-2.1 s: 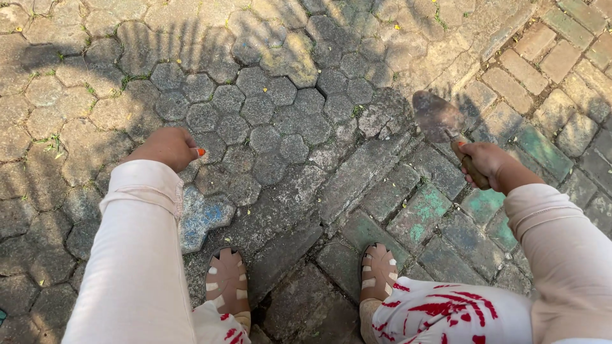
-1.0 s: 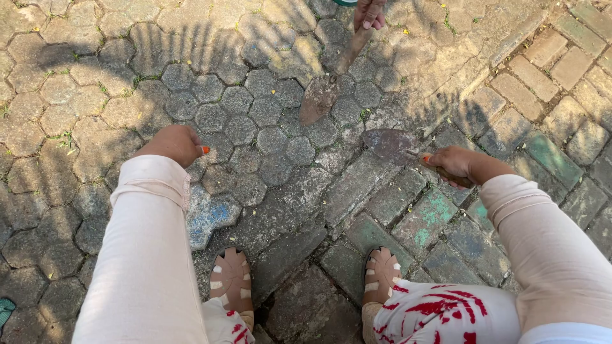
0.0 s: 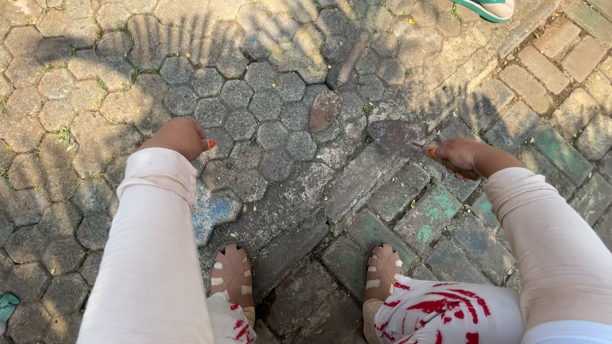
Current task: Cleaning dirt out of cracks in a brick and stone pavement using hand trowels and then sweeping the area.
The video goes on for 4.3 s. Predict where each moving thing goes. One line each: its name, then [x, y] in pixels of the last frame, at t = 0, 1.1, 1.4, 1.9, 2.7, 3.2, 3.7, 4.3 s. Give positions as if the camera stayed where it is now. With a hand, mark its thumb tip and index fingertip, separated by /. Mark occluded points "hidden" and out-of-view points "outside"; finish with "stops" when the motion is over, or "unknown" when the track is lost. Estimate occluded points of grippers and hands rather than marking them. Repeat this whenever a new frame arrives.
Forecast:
wide trowel with light wooden handle: [416, 144] [347, 177] [349, 176] [361, 169] [352, 181] [355, 167] [359, 165] [357, 160]
left hand: [210, 145]/[202, 145] [253, 126]/[251, 126] [250, 127]/[249, 126] [251, 127]/[247, 127] [249, 120]/[246, 122] [243, 127]/[238, 127] [243, 129]/[236, 130] [239, 132]/[235, 131]
right hand: [434, 148]/[443, 167] [351, 193]/[360, 175] [353, 191]/[361, 173] [360, 193]/[367, 173] [350, 200]/[357, 185] [360, 192]/[365, 169] [360, 195]/[364, 174] [366, 192]/[372, 171]

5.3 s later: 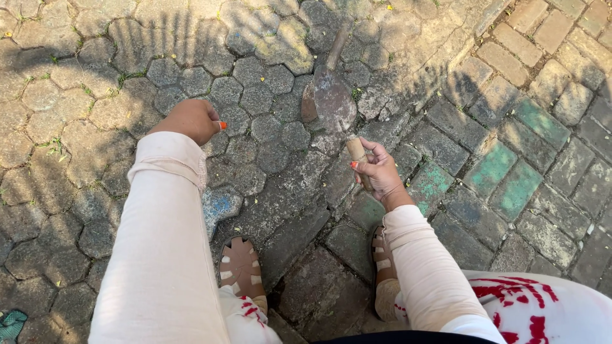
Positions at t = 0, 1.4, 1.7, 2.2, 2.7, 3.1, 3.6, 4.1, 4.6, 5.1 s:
wide trowel with light wooden handle: [342, 127] [427, 189] [414, 186] [393, 189] [376, 184] [372, 180] [300, 178] [244, 181] [182, 177] [207, 201]
narrow rusty trowel with dark handle: [325, 75] [325, 75] [325, 75] [325, 75] [325, 75] [325, 75] [325, 75] [315, 114] [321, 163] [292, 153]
left hand: [220, 127]/[215, 125] [325, 217]/[327, 210] [334, 218]/[335, 211] [337, 213]/[338, 207] [335, 211]/[335, 205] [331, 207]/[330, 202] [321, 200]/[324, 199] [260, 201]/[262, 207] [192, 200]/[195, 205] [221, 227]/[224, 228]
right hand: [354, 164]/[358, 139] [426, 218]/[435, 201] [414, 216]/[422, 197] [401, 219]/[405, 200] [389, 217]/[392, 194] [384, 211]/[383, 191] [357, 194]/[346, 175] [330, 110]/[328, 103] [342, 189]/[342, 182] [308, 170]/[311, 155]

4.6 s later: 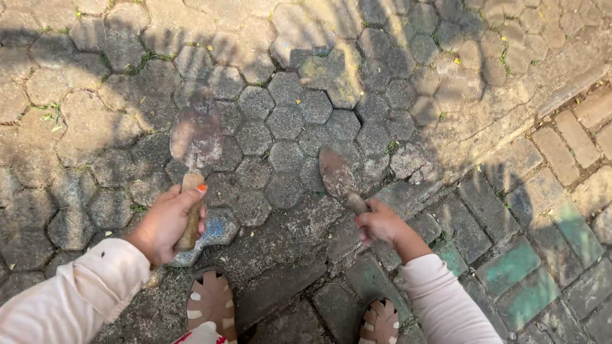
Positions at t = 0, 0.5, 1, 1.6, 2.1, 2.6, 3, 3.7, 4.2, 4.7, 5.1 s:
wide trowel with light wooden handle: [195, 162] [213, 192] [210, 197] [217, 199] [220, 198] [220, 200] [216, 200] [218, 203] stops
narrow rusty trowel with dark handle: [346, 190] [323, 168] [339, 166] [337, 163] [348, 176] [362, 166] [361, 162] [320, 181] [312, 199] [309, 191] [302, 201]
left hand: [198, 191]/[200, 196] [220, 225]/[223, 226] [217, 228]/[219, 228] [223, 229]/[224, 230] [224, 228]/[226, 227] [223, 232]/[223, 232] [221, 229]/[222, 228] [222, 232]/[222, 234] stops
right hand: [357, 219]/[357, 210] [327, 189]/[334, 172] [344, 184]/[353, 171] [345, 184]/[352, 167] [359, 204]/[362, 185] [382, 192]/[377, 165] [382, 188]/[378, 163] [334, 206]/[337, 183] [332, 222]/[334, 200] [328, 208]/[334, 189] [322, 221]/[323, 203]

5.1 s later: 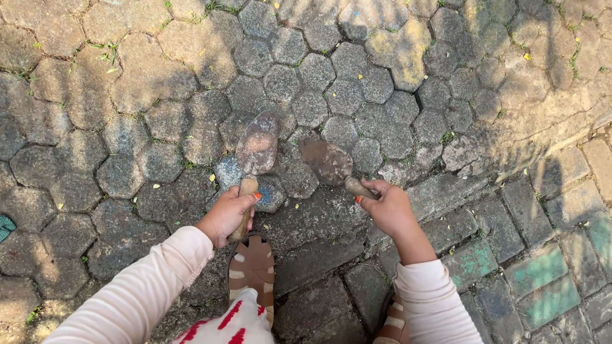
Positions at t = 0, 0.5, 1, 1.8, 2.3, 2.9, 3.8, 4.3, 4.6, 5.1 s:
wide trowel with light wooden handle: [252, 168] [245, 168] [223, 170] [200, 158] [218, 172] [549, 211] [496, 212] [490, 227] [501, 235] [487, 230]
narrow rusty trowel with dark handle: [342, 176] [331, 176] [305, 164] [267, 124] [336, 165] [509, 237] [410, 281] [398, 289] [401, 286] [392, 285]
left hand: [255, 196]/[255, 198] [250, 195]/[249, 196] [237, 195]/[237, 197] [217, 191]/[217, 194] [236, 182]/[235, 185] [468, 183]/[422, 163] [433, 206]/[413, 188] [431, 218]/[412, 205] [435, 221]/[418, 203] [424, 215]/[412, 205]
right hand: [358, 199]/[360, 182] [342, 203]/[345, 187] [319, 190]/[321, 175] [277, 161]/[283, 131] [338, 196]/[346, 174] [508, 266]/[497, 246] [392, 296]/[407, 285] [371, 299]/[390, 294] [369, 292]/[390, 287] [370, 294]/[386, 287]

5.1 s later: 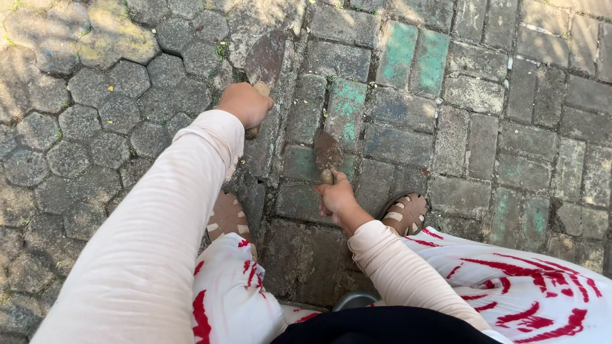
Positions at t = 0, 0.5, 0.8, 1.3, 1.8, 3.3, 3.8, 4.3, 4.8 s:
wide trowel with light wooden handle: [261, 77] [251, 123] [270, 116] [273, 106] stops
narrow rusty trowel with dark handle: [327, 165] [380, 139] [469, 125] [465, 112] [453, 119] [387, 166] [428, 122] outside [352, 91]
left hand: [269, 104]/[260, 107] [255, 143]/[245, 152] [254, 152]/[244, 138] [315, 157]/[307, 145] [312, 152]/[317, 147] [332, 101]/[330, 97] [278, 83]/[280, 72] [265, 77]/[275, 75] [249, 165]/[257, 154]
right hand: [316, 189]/[329, 170] [383, 171]/[388, 147] [475, 169]/[476, 136] [470, 156]/[474, 127] [461, 159]/[464, 132] [387, 185]/[392, 169] [431, 143]/[434, 128] [531, 23]/outside [346, 117]/[357, 94]

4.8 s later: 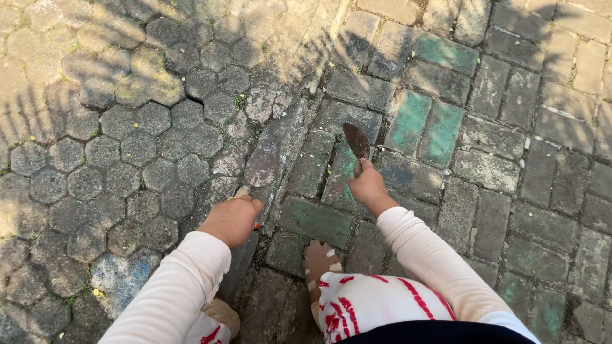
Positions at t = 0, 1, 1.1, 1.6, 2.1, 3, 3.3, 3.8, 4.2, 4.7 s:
wide trowel with light wooden handle: [256, 175] [256, 175] [256, 175] [256, 175] [256, 175] [247, 192] [245, 192] [243, 194] [243, 195] [211, 188]
narrow rusty trowel with dark handle: [361, 155] [353, 152] [362, 150] [359, 156] [386, 142] [386, 151] [386, 151] [386, 151] [386, 151] [380, 133]
left hand: [244, 221]/[254, 210] [122, 261]/[127, 236] [122, 258]/[127, 235] [132, 257]/[138, 234] [209, 185]/[215, 166] [235, 232]/[230, 217] [233, 231]/[229, 218] [232, 228]/[224, 213] [232, 231]/[221, 216] [212, 222]/[200, 213]
right hand: [350, 179]/[364, 157] [357, 168]/[360, 154] [357, 170]/[367, 155] [362, 173]/[369, 158] [388, 157]/[394, 148] [342, 152]/[340, 149] [350, 151]/[344, 145] [332, 161]/[332, 154] [335, 158]/[333, 159] [370, 154]/[385, 137]

